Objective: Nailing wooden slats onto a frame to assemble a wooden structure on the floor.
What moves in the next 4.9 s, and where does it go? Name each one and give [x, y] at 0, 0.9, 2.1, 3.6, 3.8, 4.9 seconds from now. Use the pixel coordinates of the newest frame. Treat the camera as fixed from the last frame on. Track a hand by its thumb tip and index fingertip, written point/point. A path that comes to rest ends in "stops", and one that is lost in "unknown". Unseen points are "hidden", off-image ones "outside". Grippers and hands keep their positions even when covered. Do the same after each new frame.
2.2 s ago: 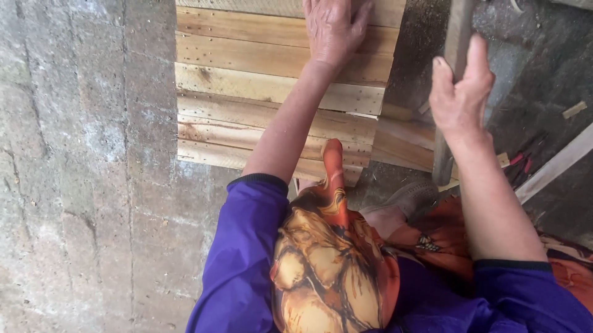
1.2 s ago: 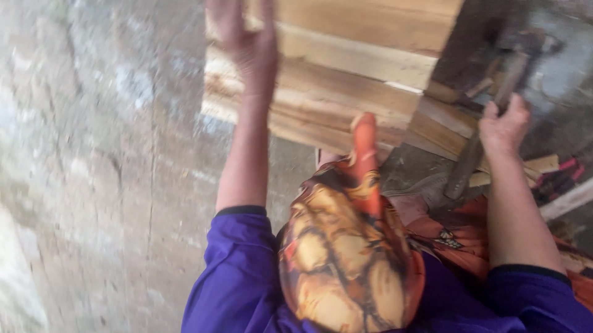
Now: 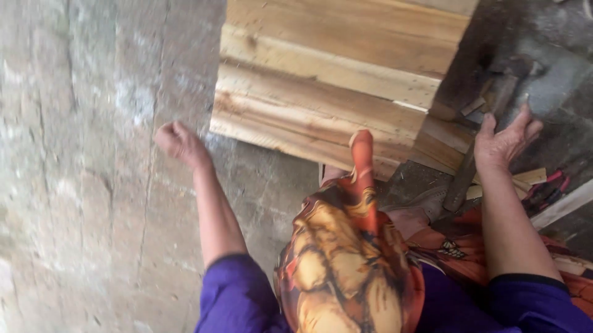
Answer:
hammer with wooden handle: [488, 120] [488, 120] [488, 120] [487, 81] [489, 76] [500, 73]
small metal nail: [254, 96] [434, 39] hidden hidden hidden hidden
left hand: [180, 121]/[180, 123] [429, 42]/[428, 41] outside [436, 4]/outside [439, 5]/outside [436, 7]/[437, 3]
right hand: [489, 118]/[518, 101] [441, 36]/[441, 41] [474, 118]/[499, 103] [478, 69]/[500, 33] [477, 66]/[506, 25] [491, 56]/[522, 11]

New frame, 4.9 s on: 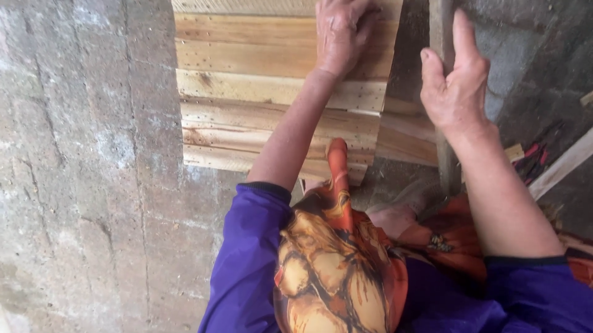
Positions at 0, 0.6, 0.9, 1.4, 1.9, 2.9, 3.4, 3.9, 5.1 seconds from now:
hammer with wooden handle: [443, 65] [438, 75] [429, 72] [430, 72] [442, 69] [430, 75] [423, 71] [432, 67] [466, 143]
left hand: [376, 11]/[375, 7] [360, 13]/[360, 0] [359, 16]/[361, 4] [357, 20]/[356, 10] [356, 16]/[349, 14] [357, 18]/[354, 11] [357, 19]/[355, 10] [353, 14]/[347, 12] [182, 142]/[184, 144]
right hand: [431, 51]/[448, 7] [425, 66]/[443, 26] [415, 59]/[422, 30] [421, 57]/[423, 32] [428, 52]/[435, 7] [416, 57]/[423, 35] [414, 62]/[416, 40] [423, 56]/[424, 31] [460, 127]/[468, 96]

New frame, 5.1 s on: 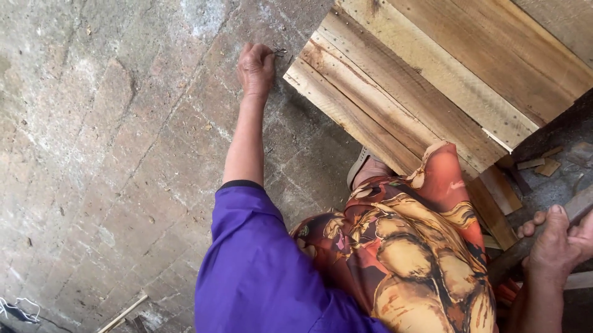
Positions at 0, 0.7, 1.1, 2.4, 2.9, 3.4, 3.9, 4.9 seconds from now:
hammer with wooden handle: [551, 227] [558, 227] [585, 171] [589, 132] [581, 134] [580, 136] [569, 125] [565, 122]
slatted wooden crate: [445, 65] [445, 65] [445, 65] [446, 76] [457, 61] [439, 74] [460, 76] [455, 74]
left hand: [267, 54]/[270, 57] [289, 39]/[285, 26] [559, 45]/[572, 50] outside outside outside outside outside
right hand: [557, 211]/[586, 189] [557, 216]/[572, 203] [570, 154]/[584, 159] outside outside outside outside [592, 82]/outside

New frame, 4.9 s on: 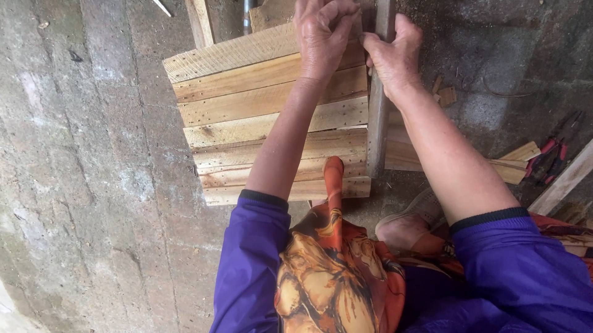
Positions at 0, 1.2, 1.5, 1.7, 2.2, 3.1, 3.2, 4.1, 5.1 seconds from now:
hammer with wooden handle: [379, 72] [384, 73] [411, 70] [409, 77] [408, 77] [405, 75] [411, 72] [414, 80] [403, 83]
left hand: [354, 16]/[355, 9] [356, 16]/[355, 12] [352, 18]/[353, 11] [351, 20]/[353, 10] [353, 19]/[351, 14] [346, 20]/[349, 13] [346, 19]/[344, 12] [334, 37]/[324, 15] [331, 41]/[324, 20]
right hand: [363, 38]/[372, 29] [374, 32]/[377, 30] [394, 51]/[398, 53] [393, 65]/[393, 58] [393, 64]/[394, 44] [391, 60]/[387, 48] [395, 58]/[394, 34] [400, 66]/[399, 59] [391, 68]/[389, 52]

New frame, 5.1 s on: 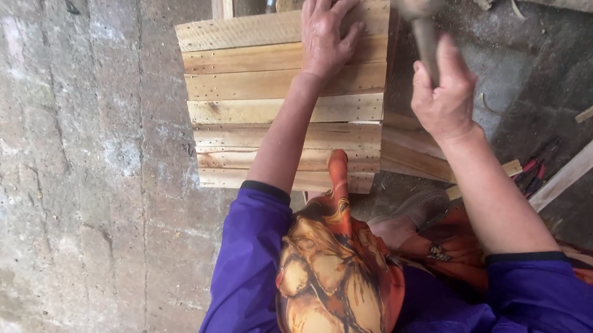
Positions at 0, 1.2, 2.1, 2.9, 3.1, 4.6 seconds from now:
hammer with wooden handle: [434, 79] [439, 79] [421, 89] [497, 171] [484, 167] [413, 108]
slatted wooden crate: [287, 95] [287, 95] [287, 95] [287, 95] [287, 95] [303, 86]
left hand: [359, 28]/[358, 4] [351, 21]/[355, 5] [347, 24]/[347, 10] [181, 149]/[179, 147] [183, 139]/[185, 144] [192, 107]/[192, 112]
right hand: [423, 62]/[426, 44] [427, 72]/[431, 51] [411, 79]/[412, 71] [499, 133]/[494, 141] [481, 134]/[477, 143] [400, 97]/[403, 93]

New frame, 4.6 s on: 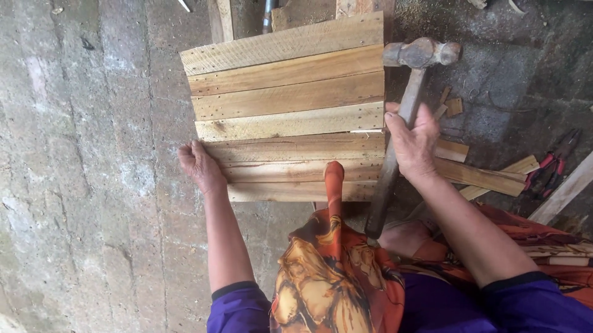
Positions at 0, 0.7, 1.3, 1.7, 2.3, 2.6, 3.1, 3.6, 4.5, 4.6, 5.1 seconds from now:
hammer with wooden handle: [403, 125] [408, 93] [399, 107] [397, 110] [400, 113] [403, 113] [403, 112] [399, 112] [399, 112] [400, 113] [439, 94]
slatted wooden crate: [292, 113] [294, 96] [290, 93] stops
left hand: [194, 141]/[195, 145] [196, 131]/[202, 143] [378, 3]/[376, 2] [367, 5]/outside [354, 32]/[358, 22] [377, 21]/[378, 20] [379, 18]/[380, 15] [379, 16]/[379, 11] [385, 17]/[378, 24] [384, 19]/[378, 27] [378, 21]/[379, 16]
right hand: [388, 115]/[392, 110] [390, 89]/[397, 81] [381, 100]/[394, 92] [380, 101]/[391, 93] [385, 105]/[395, 99] [386, 107]/[396, 100] [385, 103]/[397, 96] [384, 103]/[396, 104] [383, 102]/[394, 103] [384, 102]/[394, 103] [422, 80]/[433, 91]

